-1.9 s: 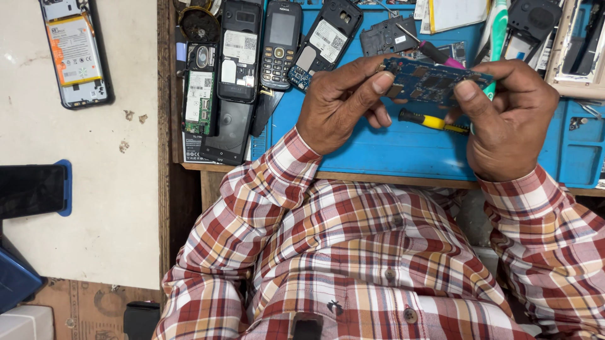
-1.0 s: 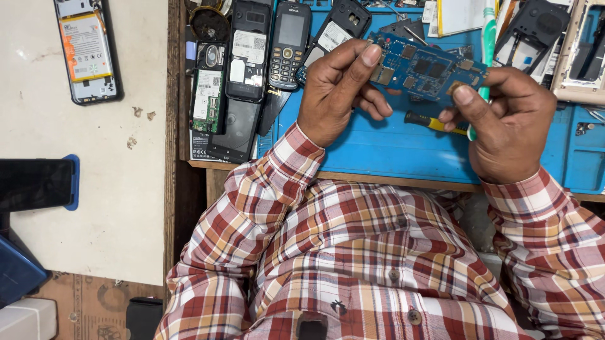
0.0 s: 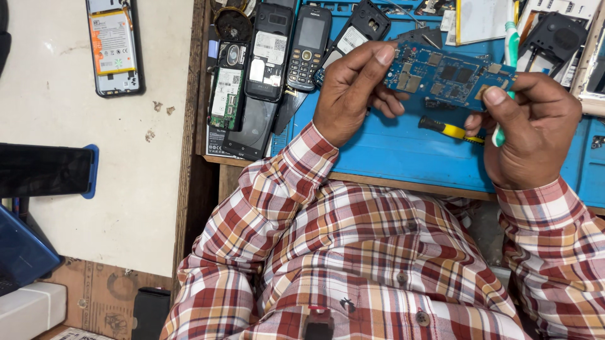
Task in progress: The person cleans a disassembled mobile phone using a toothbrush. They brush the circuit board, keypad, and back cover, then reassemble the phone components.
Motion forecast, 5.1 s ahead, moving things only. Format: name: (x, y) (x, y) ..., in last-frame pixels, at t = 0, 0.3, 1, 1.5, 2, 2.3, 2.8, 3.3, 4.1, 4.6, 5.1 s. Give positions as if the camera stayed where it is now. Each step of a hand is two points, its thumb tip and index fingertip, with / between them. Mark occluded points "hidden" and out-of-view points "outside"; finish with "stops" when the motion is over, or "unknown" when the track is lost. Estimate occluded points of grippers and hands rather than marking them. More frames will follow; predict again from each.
blue phone circuit board with screen and keypad: (450, 76) (453, 77) (435, 35) (439, 44) (442, 41) (441, 36) (443, 52) (441, 50) (439, 30) (430, 27) (441, 41)
green and white toothbrush: (510, 59) (513, 57) (566, 69) (453, 88) (435, 94) (435, 93) (475, 77) (429, 97) (423, 96) (423, 87) (431, 80)
left hand: (382, 57)/(403, 46) (381, 56)/(401, 45) (369, 44)/(393, 33) (371, 46)/(399, 44) (377, 45)/(403, 43) (376, 44)/(397, 40) (380, 47)/(397, 45) (383, 52)/(397, 49) (371, 42)/(390, 43) (366, 42)/(391, 37) (366, 45)/(387, 45)
right hand: (489, 90)/(488, 92) (491, 89)/(491, 90) (529, 83)/(526, 71) (470, 101)/(461, 84) (450, 117)/(441, 80) (448, 118)/(441, 82) (480, 109)/(484, 67) (431, 122)/(431, 86) (429, 124)/(429, 91) (435, 119)/(426, 97) (438, 117)/(432, 95)

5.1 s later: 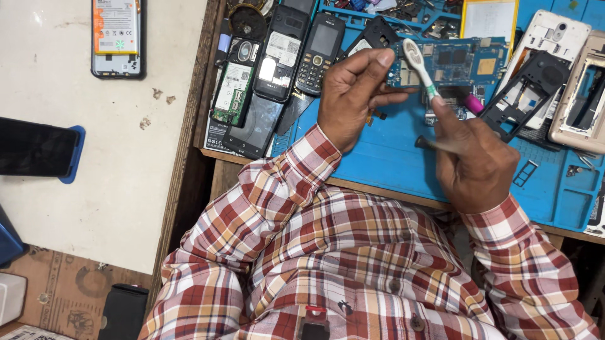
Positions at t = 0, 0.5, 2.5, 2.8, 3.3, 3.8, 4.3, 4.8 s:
blue phone circuit board with screen and keypad: (447, 62) (430, 46) (457, 91) (465, 89) (456, 91) (467, 78) (424, 43) (427, 35)
green and white toothbrush: (434, 96) (440, 101) (512, 72) (520, 68) (511, 66) (523, 51) (524, 60) (459, 82)
left hand: (380, 57)/(396, 60) (367, 49)/(384, 47) unknown
right hand: (435, 130)/(435, 108) (454, 132)/(449, 108) (516, 94)/(494, 111) (523, 93)/(499, 109) (517, 100)/(495, 110) (535, 80)/(502, 94) (510, 96)/(536, 47) (462, 111)/(470, 68)

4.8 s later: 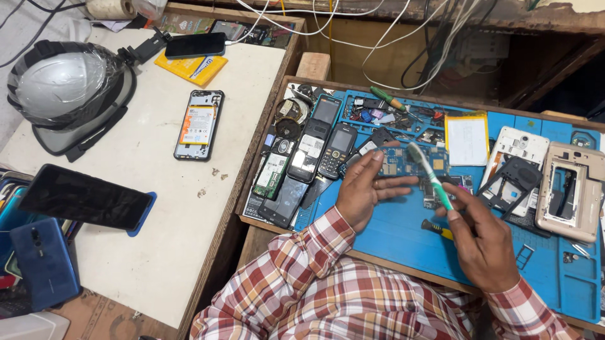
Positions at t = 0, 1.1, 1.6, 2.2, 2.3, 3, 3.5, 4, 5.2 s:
blue phone circuit board with screen and keypad: (412, 161) (415, 157) (423, 161) (435, 170) (429, 160) (426, 155) (421, 152) stops
green and white toothbrush: (441, 193) (439, 192) (438, 194) (425, 194) (420, 196) (445, 177) (448, 176) (433, 180) (450, 172)
left hand: (377, 153)/(398, 147) (371, 147)/(396, 138) (379, 150)/(404, 138) (393, 158)/(414, 144) (387, 155)/(408, 143) (381, 154)/(401, 158) (379, 151)/(397, 156) stops
right hand: (447, 213)/(447, 184) (445, 211)/(445, 187) (445, 210)/(440, 182) (431, 218)/(428, 185) (427, 222)/(424, 188) (451, 212)/(447, 177) (454, 211)/(451, 178) (451, 214)/(443, 182) (456, 207)/(451, 175)

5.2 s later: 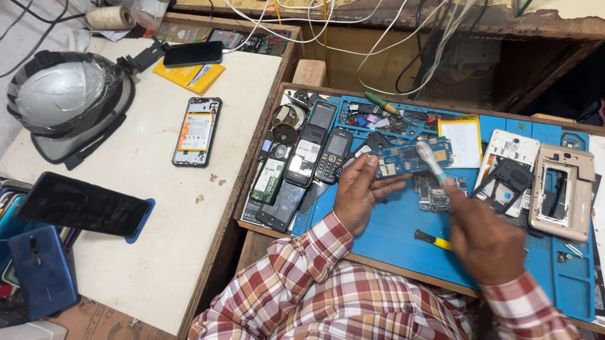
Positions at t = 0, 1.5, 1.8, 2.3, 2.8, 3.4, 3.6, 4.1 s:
blue phone circuit board with screen and keypad: (412, 158) (448, 207) (429, 192) (408, 169) (404, 168) (396, 160) (384, 151) (402, 164)
green and white toothbrush: (443, 178) (483, 174) (480, 175) (481, 182) (460, 182) (457, 183) (455, 183) (464, 179)
left hand: (371, 155)/(389, 159) (414, 213)/(432, 200) (416, 201)/(422, 171) (394, 170)/(398, 167) (387, 165)/(391, 165) (379, 159)/(383, 157) (370, 154)/(374, 150) (386, 162)/(390, 159)
right hand: (450, 213)/(444, 181) (479, 207)/(472, 191) (471, 206)/(471, 182) (477, 204)/(492, 170) (463, 207)/(466, 178) (464, 206)/(466, 178) (465, 207)/(466, 179) (465, 205)/(472, 177)

